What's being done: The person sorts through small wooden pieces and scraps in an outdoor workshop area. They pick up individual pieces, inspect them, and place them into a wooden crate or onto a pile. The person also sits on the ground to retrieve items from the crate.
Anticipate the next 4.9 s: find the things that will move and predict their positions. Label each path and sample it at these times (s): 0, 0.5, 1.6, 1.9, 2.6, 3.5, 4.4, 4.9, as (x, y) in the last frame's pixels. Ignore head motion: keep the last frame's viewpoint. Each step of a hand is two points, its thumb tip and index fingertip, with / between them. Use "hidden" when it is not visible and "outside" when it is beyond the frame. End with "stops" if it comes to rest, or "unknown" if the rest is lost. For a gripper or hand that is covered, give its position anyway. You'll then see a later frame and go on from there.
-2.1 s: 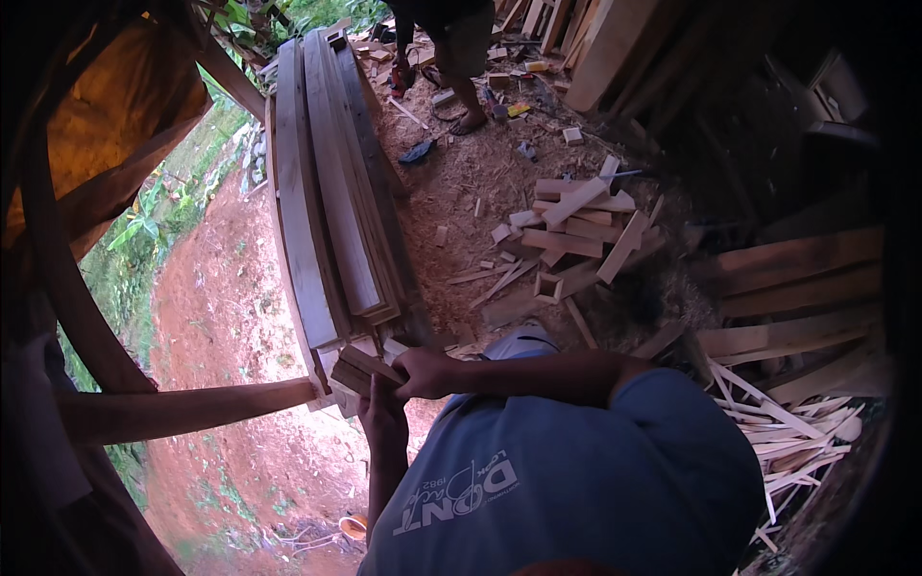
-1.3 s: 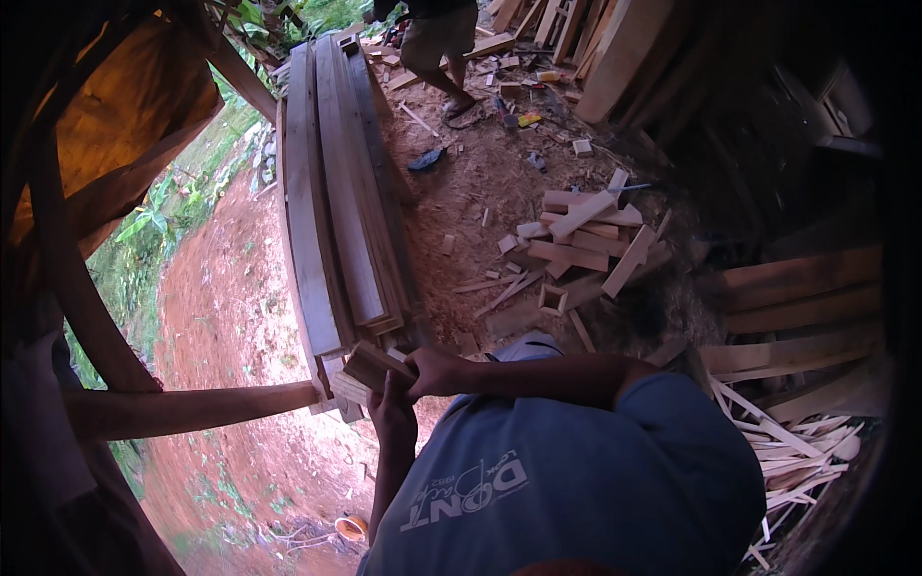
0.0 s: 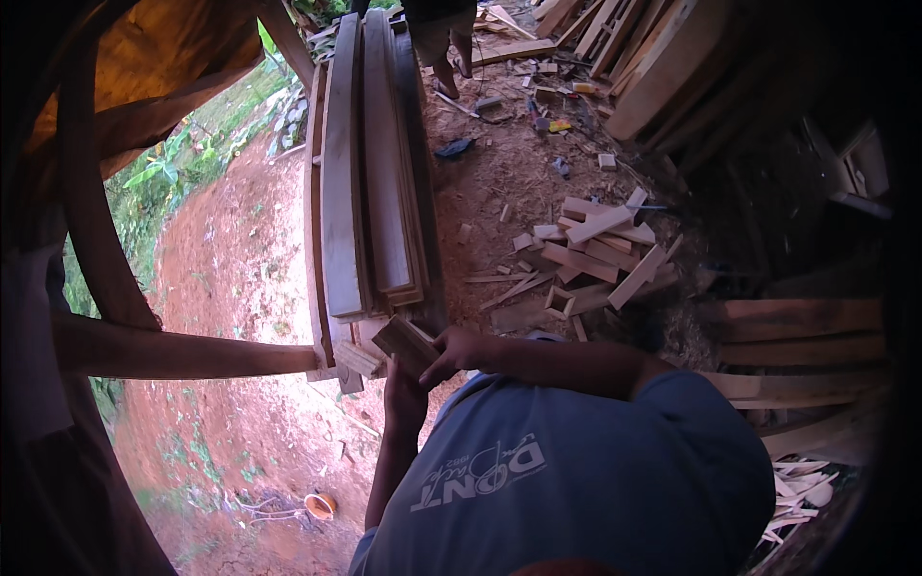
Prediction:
left hand: (409, 357)/(421, 346) (391, 362)/(418, 333) (369, 364)/(352, 346) (369, 364)/(351, 346) (396, 326)/(437, 312) (565, 311)/(611, 305) (580, 354)/(578, 335) (608, 340)/(651, 317)
right hand: (425, 380)/(423, 369) (423, 380)/(416, 374) (547, 344)/(551, 334) (600, 366)/(608, 365) (434, 372)/(417, 347) (562, 421)/(548, 394) (649, 373)/(597, 370) (616, 285)/(614, 262)

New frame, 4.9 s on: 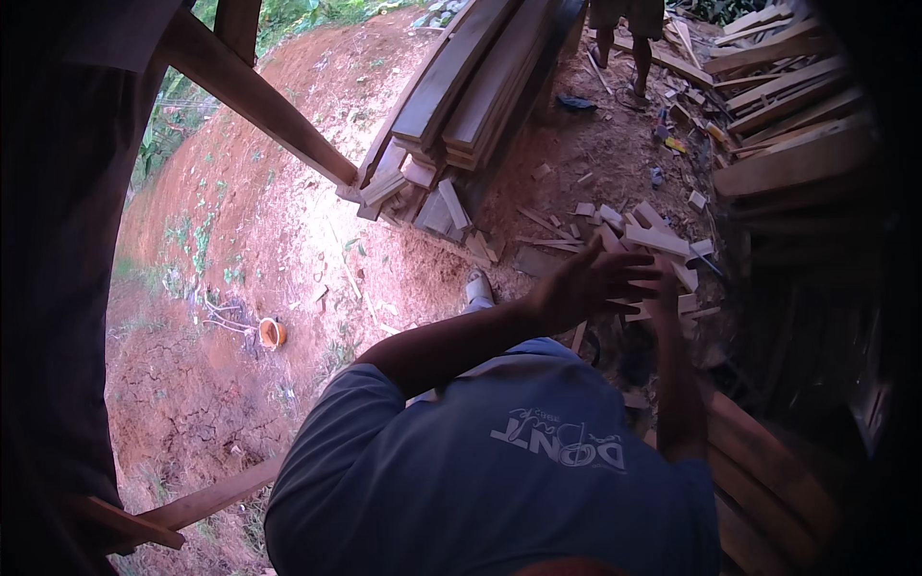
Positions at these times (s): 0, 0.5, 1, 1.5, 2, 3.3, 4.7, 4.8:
left hand: (604, 239)/(654, 260) (568, 319)/(603, 308) (395, 330)/(386, 327) (451, 295)/(440, 292) (411, 321)/(396, 322) (431, 313)/(424, 316) (418, 304)/(414, 307) (417, 305)/(413, 309)
right hand: (639, 258)/(648, 241) (654, 280)/(613, 277) (605, 431)/(603, 438) (618, 393)/(613, 400) (583, 428)/(579, 433) (589, 411)/(587, 418) (580, 403)/(574, 416) (579, 406)/(572, 420)

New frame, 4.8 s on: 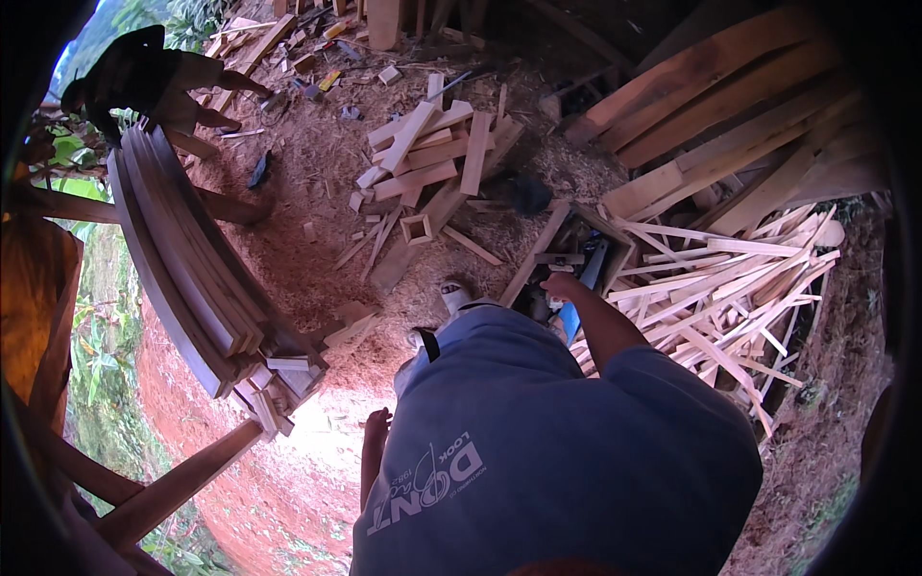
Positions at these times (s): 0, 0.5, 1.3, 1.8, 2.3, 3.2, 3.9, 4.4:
left hand: (386, 407)/(391, 409) (385, 402)/(390, 406) (368, 392)/(371, 396) (372, 366)/(374, 370) (351, 407)/(352, 409) (272, 400)/(253, 400) (326, 307)/(316, 296) (382, 309)/(371, 301)
right hand: (537, 285)/(549, 295) (534, 283)/(544, 292) (535, 340)/(543, 340) (582, 348)/(584, 338) (568, 269)/(561, 262) (541, 281)/(534, 274) (555, 382)/(551, 368) (541, 415)/(542, 407)

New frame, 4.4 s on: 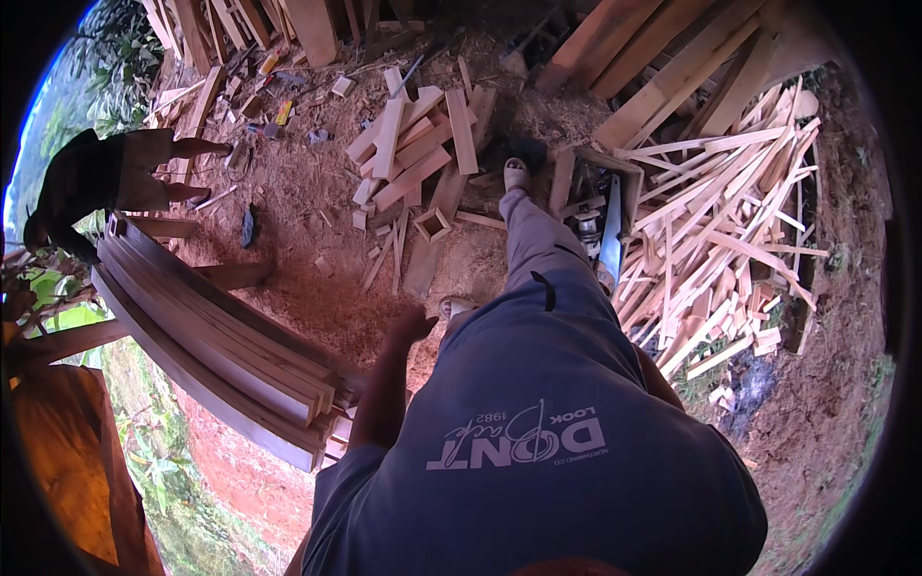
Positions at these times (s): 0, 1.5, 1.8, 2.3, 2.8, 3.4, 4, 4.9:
left hand: (438, 319)/(422, 316) (497, 224)/(489, 226) (516, 220)/(508, 224) (529, 211)/(522, 220) (523, 210)/(520, 215) (421, 286)/(416, 296) (455, 178)/(454, 181) (420, 112)/(418, 123)
right hand: (617, 355)/(615, 349) (545, 178)/(546, 180) (523, 169)/(519, 169) (541, 151)/(533, 150) (538, 167)/(531, 161) (646, 189)/(647, 191) (624, 277)/(621, 278) (607, 60)/(605, 65)

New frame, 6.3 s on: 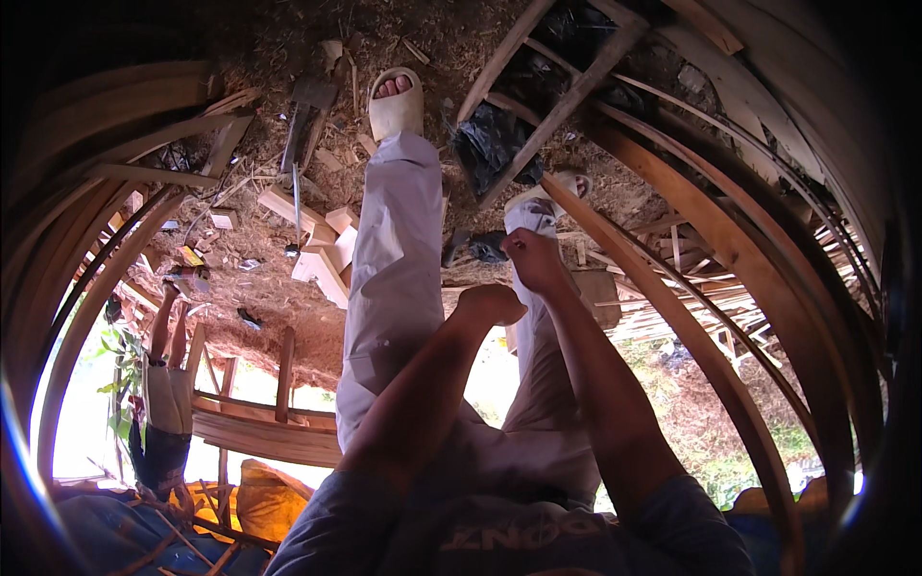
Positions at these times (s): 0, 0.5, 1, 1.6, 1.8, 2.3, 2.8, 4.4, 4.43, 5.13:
left hand: (528, 308)/(502, 310) (506, 315)/(502, 315) (503, 316)/(500, 312) (512, 319)/(491, 303) (512, 315)/(491, 299) (517, 307)/(493, 296) (515, 300)/(490, 293) (507, 290)/(478, 290) (506, 290)/(476, 291) (505, 229)/(495, 237)
right hand: (505, 242)/(506, 241) (494, 257)/(496, 257) (491, 253)/(496, 253) (492, 250)/(493, 251) (524, 207)/(523, 210) (602, 94)/(597, 93) (570, 27)/(571, 18) (601, 52)/(598, 51) (601, 54)/(598, 52) (606, 94)/(603, 93)

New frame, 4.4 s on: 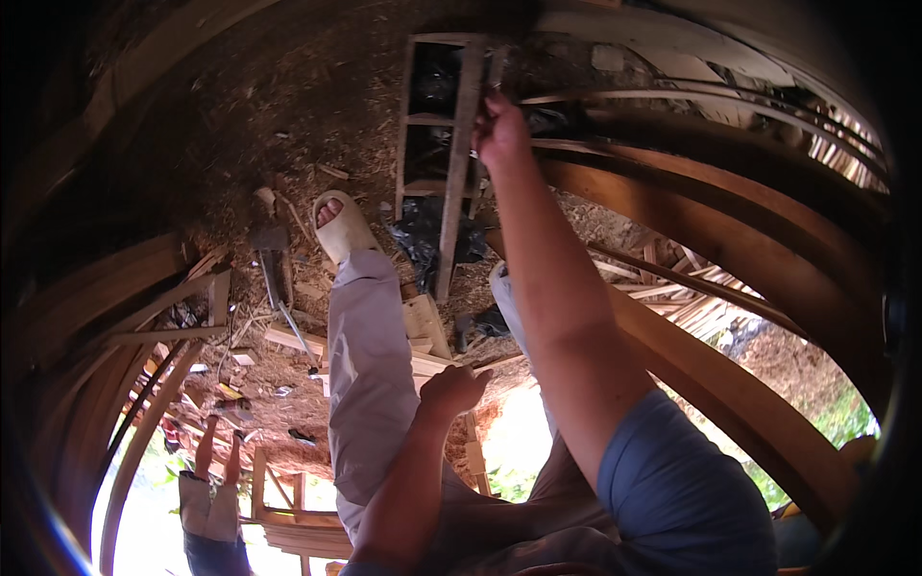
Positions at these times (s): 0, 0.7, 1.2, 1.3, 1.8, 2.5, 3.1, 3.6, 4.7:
left hand: (491, 374)/(468, 380) (455, 321)/(455, 329) (401, 291)/(425, 280) (401, 294)/(425, 285) (421, 299)/(448, 300) (431, 300)/(458, 303) (423, 299)/(452, 304) (395, 293)/(427, 291) (420, 298)/(424, 327)
right hand: (492, 91)/(488, 91) (495, 137)/(495, 136) (440, 287)/(439, 281) (486, 189)/(485, 188) (448, 82)/(462, 72) (457, 84)/(464, 77) (477, 71)/(481, 72) (420, 302)/(422, 293) (443, 97)/(442, 83)

